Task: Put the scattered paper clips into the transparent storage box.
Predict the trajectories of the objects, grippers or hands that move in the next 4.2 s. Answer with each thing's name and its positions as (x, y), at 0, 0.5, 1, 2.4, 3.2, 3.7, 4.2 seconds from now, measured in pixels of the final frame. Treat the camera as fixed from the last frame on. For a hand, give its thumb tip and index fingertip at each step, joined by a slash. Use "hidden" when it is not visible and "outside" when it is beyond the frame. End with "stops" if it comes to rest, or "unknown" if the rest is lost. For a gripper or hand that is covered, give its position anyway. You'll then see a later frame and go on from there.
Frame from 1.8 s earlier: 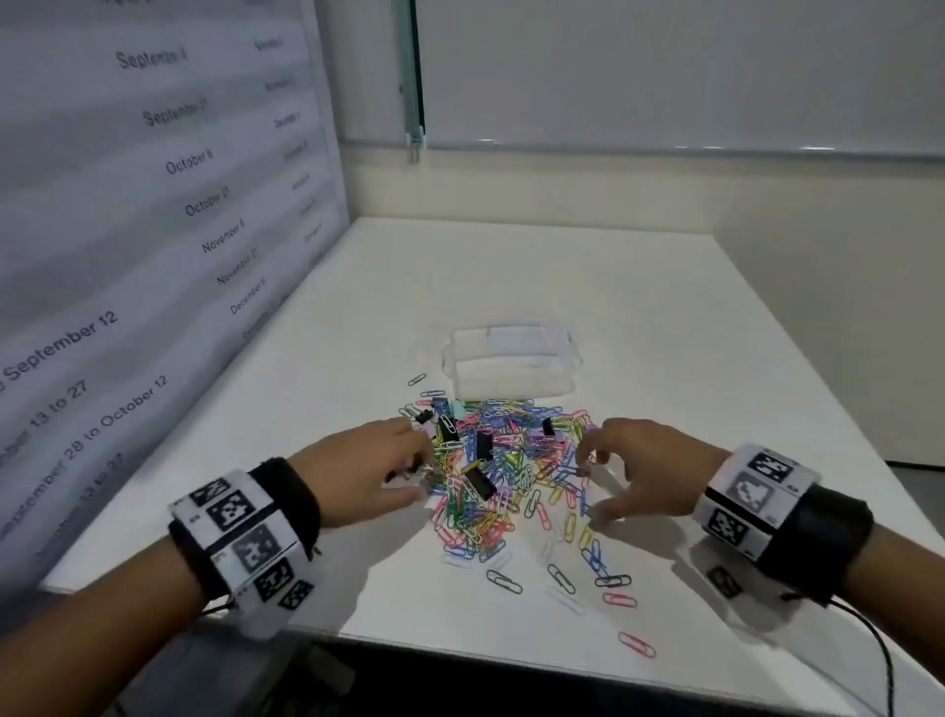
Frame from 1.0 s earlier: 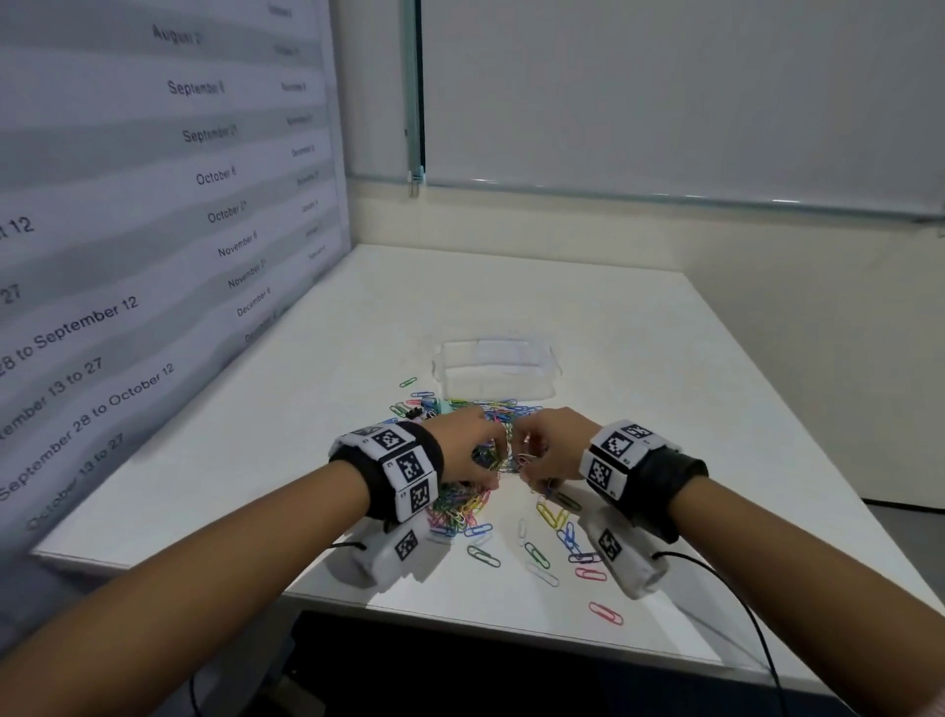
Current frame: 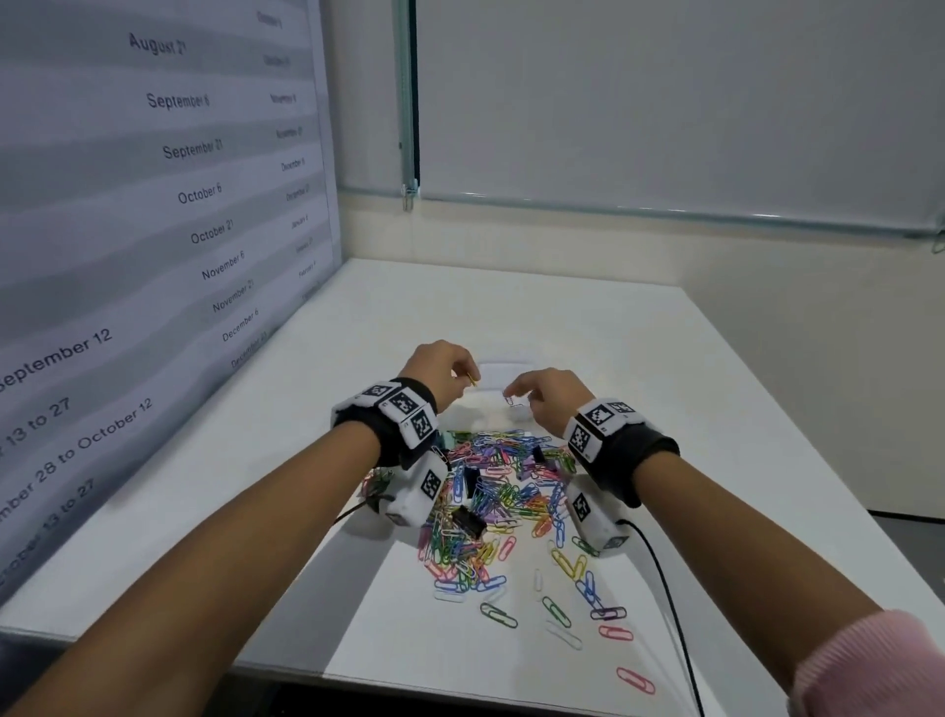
pile of colorful paper clips: (490, 503) (512, 511) (523, 505) (493, 510) (512, 527) (519, 520) (535, 524)
left hand: (464, 377)/(475, 381) (514, 492)/(518, 473) (516, 527)/(519, 489) (494, 389)/(502, 393) (491, 568)/(514, 502) (525, 516)/(530, 492) (539, 536)/(541, 518)
right hand: (539, 394)/(508, 394) (565, 445)/(544, 439) (554, 555)/(540, 493) (542, 389)/(532, 388) (572, 573)/(536, 481) (557, 501)/(552, 502) (570, 562)/(556, 493)

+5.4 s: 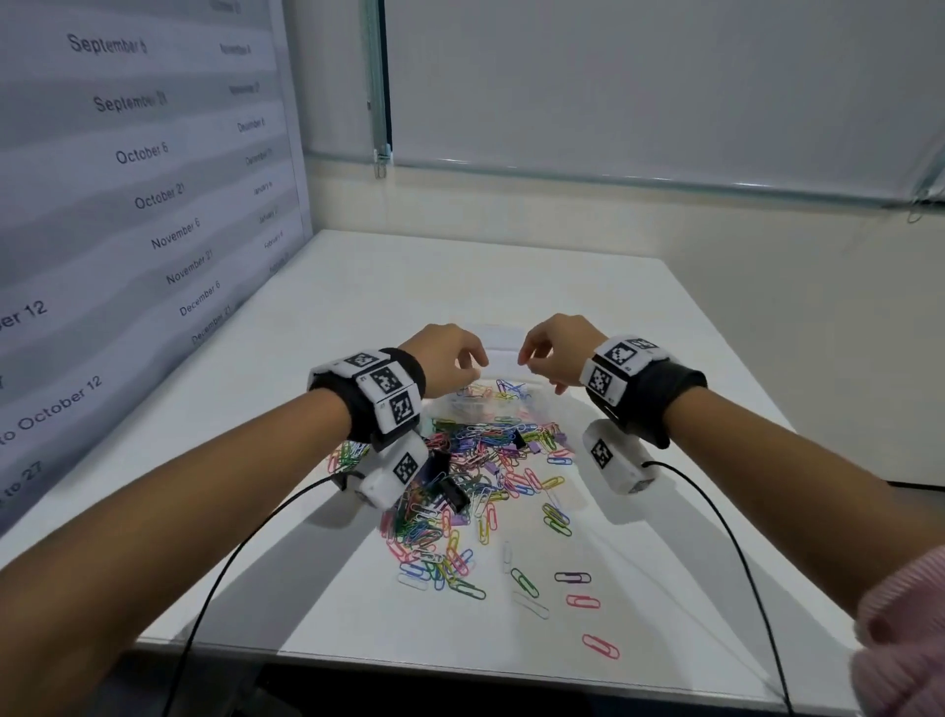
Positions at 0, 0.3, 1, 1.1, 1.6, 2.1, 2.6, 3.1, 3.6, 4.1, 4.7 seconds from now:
pink paper clip: (583, 600) (583, 600) (583, 600) (583, 600) (552, 517) hidden hidden hidden hidden hidden hidden
large black binder clip: (452, 494) (449, 493) (408, 448) (404, 449) hidden hidden hidden hidden hidden hidden hidden
left hand: (478, 367)/(485, 362) (455, 519)/(470, 484) (427, 453)/(409, 440) (403, 458)/(382, 444) (423, 545)/(433, 462) (467, 505)/(483, 486) (464, 400)/(477, 394) (455, 358)/(482, 356) (453, 504)/(472, 461) (466, 471)/(466, 463) (479, 373)/(485, 368)
right hand: (530, 359)/(523, 368) (561, 506)/(545, 471) (588, 641)/(572, 570) (597, 649)/(584, 581) (540, 550)/(527, 480) (503, 509)/(502, 488) (525, 416)/(520, 413) (529, 365)/(505, 363) (524, 510)/(505, 462) (528, 479)/(514, 476) (530, 378)/(526, 377)

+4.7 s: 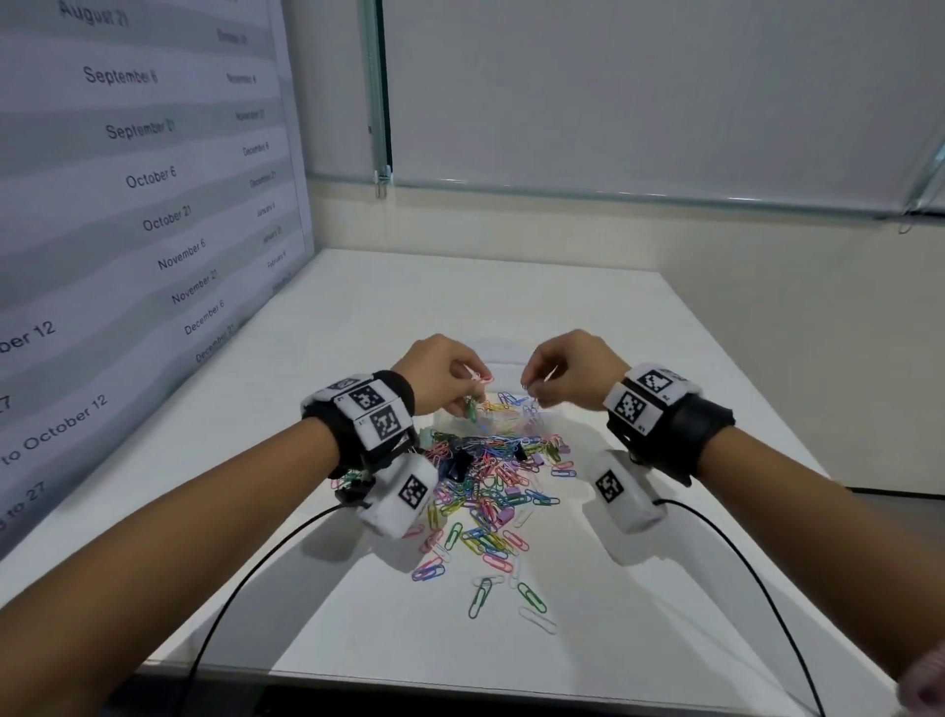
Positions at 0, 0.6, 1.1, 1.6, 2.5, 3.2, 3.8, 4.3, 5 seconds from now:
pile of colorful paper clips: (484, 495) (484, 495) (499, 496) (495, 504) (497, 510) (496, 520) (500, 513) (486, 512) (486, 512)
left hand: (482, 386)/(488, 381) (475, 366)/(491, 361) (504, 478)/(516, 444) (487, 461)/(490, 457) (478, 374)/(492, 375) (489, 511)/(502, 462) (492, 494)/(487, 476) (476, 435)/(472, 444) (464, 382)/(482, 367)
right hand: (533, 390)/(528, 389) (537, 413)/(530, 417) (544, 476)/(535, 453) (516, 461)/(506, 428) (529, 383)/(525, 381) (559, 510)/(540, 464) (550, 519)/(534, 472) (557, 466)/(549, 467) (533, 415)/(521, 405)

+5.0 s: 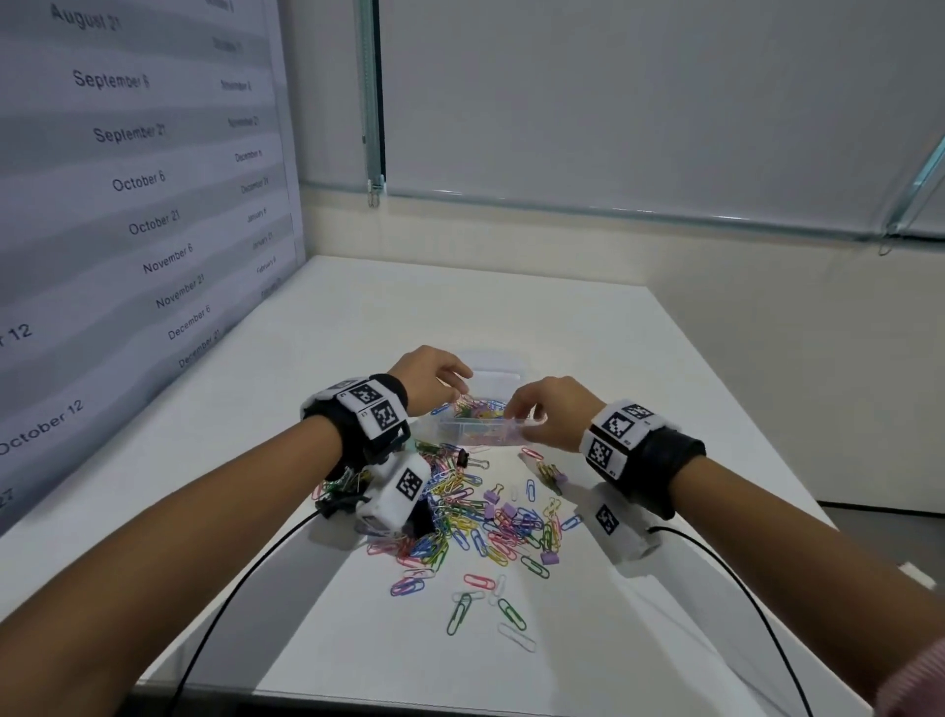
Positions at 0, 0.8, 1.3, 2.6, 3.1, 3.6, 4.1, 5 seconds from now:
pile of colorful paper clips: (470, 525) (456, 533) (456, 550) (486, 555) (488, 560) (497, 552) (483, 555) (493, 564)
large black binder clip: hidden (430, 516) (477, 525) (464, 566) stops
left hand: (450, 394)/(468, 379) (417, 509)/(404, 456) (418, 517)/(432, 469) (475, 506)/(477, 489) (498, 515)/(478, 490) (486, 494)/(493, 490) (466, 394)/(477, 395) (494, 515)/(495, 493)
right hand: (518, 427)/(506, 417) (501, 494)/(493, 473) (479, 509)/(466, 494) (515, 480)/(510, 474) (511, 504)/(502, 508) (531, 391)/(532, 395) (546, 464)/(539, 464) (529, 517)/(516, 501)

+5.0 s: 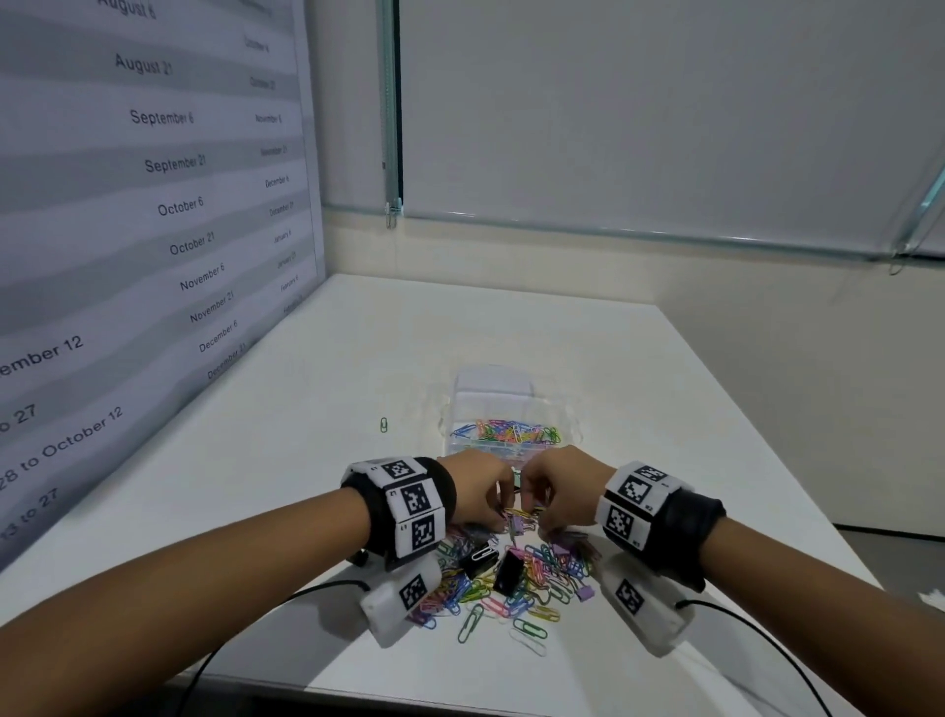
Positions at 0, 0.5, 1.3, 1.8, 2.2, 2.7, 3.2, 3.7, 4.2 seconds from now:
left hand: (506, 524)/(507, 502) (492, 440)/(495, 441) (480, 529)/(489, 466) (477, 495)/(485, 491) (481, 416)/(488, 414) (474, 398)/(492, 393) (476, 519)/(486, 496) (502, 527)/(504, 502) (482, 487)/(488, 490)
right hand: (540, 526)/(527, 510) (550, 434)/(535, 430) (533, 533)/(507, 487) (537, 510)/(530, 506) (552, 458)/(542, 465) (548, 394)/(538, 390) (584, 550)/(559, 522) (512, 534)/(512, 497) (529, 519)/(524, 512)

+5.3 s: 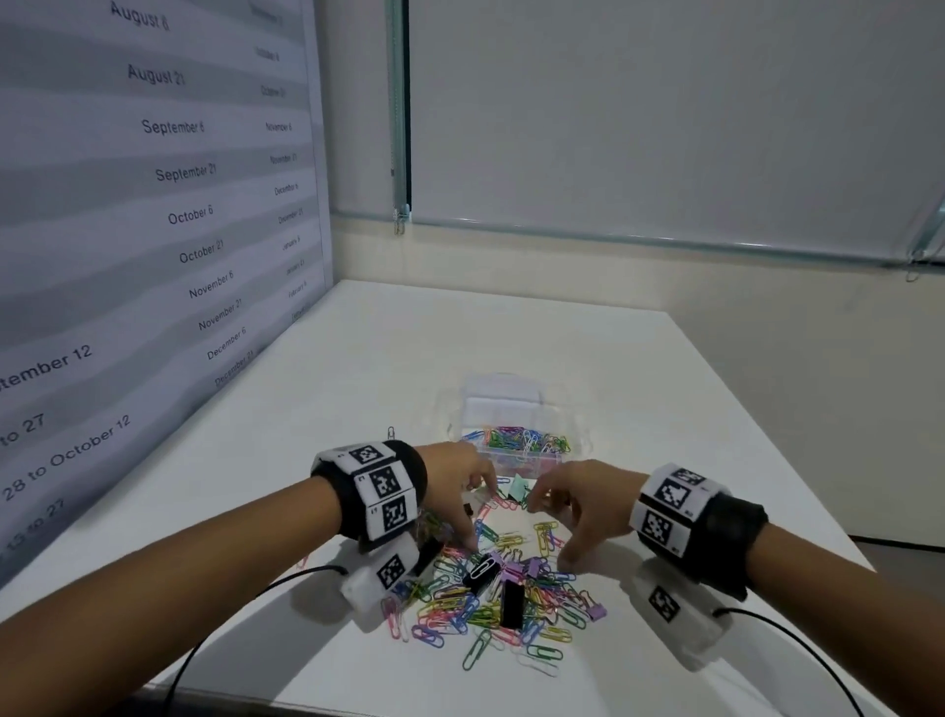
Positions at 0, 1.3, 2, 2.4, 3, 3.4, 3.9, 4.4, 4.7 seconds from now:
left hand: (483, 542)/(497, 486) (491, 420)/(504, 420) (492, 516)/(501, 483) (494, 530)/(498, 503) (486, 492)/(492, 491) (523, 475)/(511, 483) (384, 432)/(371, 452) (368, 438)/(357, 435) (411, 469)/(417, 442)
right hand: (560, 563)/(531, 510) (549, 535)/(538, 538) (548, 494)/(538, 494) (517, 552)/(510, 500) (541, 514)/(535, 512) (542, 494)/(541, 490) (556, 412)/(554, 413) (503, 466)/(492, 465) (477, 490)/(477, 493)

